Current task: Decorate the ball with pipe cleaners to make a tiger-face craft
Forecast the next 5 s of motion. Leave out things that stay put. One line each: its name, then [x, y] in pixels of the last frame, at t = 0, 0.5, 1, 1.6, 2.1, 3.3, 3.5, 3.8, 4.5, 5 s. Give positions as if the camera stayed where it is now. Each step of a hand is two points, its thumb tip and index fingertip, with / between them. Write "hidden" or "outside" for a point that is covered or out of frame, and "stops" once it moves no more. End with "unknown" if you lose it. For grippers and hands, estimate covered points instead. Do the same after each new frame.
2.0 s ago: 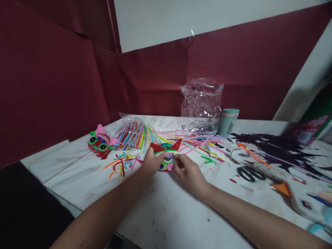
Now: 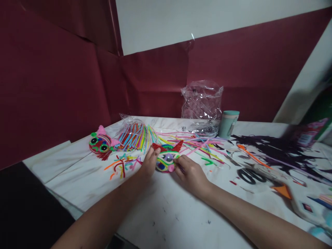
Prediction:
light purple pipe cleaner: [174, 161] [174, 162] [175, 163] [176, 164] [176, 164] [183, 171] [183, 168] [183, 165] [180, 171] [179, 172]
left hand: [160, 148]/[164, 145] [167, 154]/[161, 147] [166, 155]/[162, 147] [167, 155]/[162, 147] [166, 155]/[161, 147] [168, 156]/[163, 146] stops

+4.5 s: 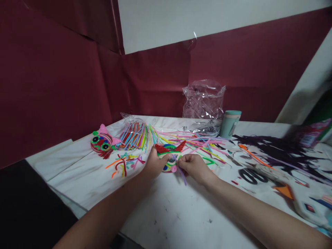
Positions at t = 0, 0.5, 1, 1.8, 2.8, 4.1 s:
light purple pipe cleaner: [181, 170] [180, 171] [179, 172] [173, 158] [174, 163] [164, 160]
left hand: [169, 156]/[163, 146] [170, 156]/[164, 146] [167, 151]/[164, 147] [174, 156]/[176, 161] [171, 167]/[165, 155] [169, 162]/[170, 155]
right hand: [177, 163]/[181, 169] [177, 163]/[178, 169] [176, 164]/[180, 169] [180, 158]/[181, 165] [175, 154]/[177, 156] [175, 161]/[175, 163]

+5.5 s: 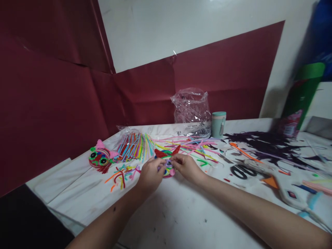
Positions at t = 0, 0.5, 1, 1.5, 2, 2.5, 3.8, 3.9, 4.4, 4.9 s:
light purple pipe cleaner: [165, 166] [171, 163] [172, 165] [171, 166] [171, 167] [169, 167] [168, 166] stops
left hand: [163, 167]/[167, 166] [162, 160]/[163, 157] [168, 164]/[161, 148] [167, 166]/[164, 154] [167, 165]/[163, 155] [166, 166]/[162, 154] [166, 164]/[160, 153] [165, 163]/[160, 153] [165, 163]/[161, 152] [164, 166]/[162, 153]

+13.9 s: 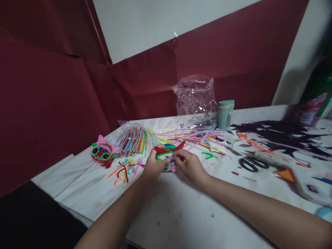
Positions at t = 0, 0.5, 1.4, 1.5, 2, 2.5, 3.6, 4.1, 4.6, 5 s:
left hand: [169, 159]/[164, 147] [169, 159]/[164, 147] [169, 155]/[162, 148] [168, 155]/[161, 148] [167, 154]/[161, 147] [168, 156]/[162, 148] [167, 155]/[160, 148] [167, 155]/[161, 147] [163, 154]/[162, 148] [166, 155]/[160, 148]

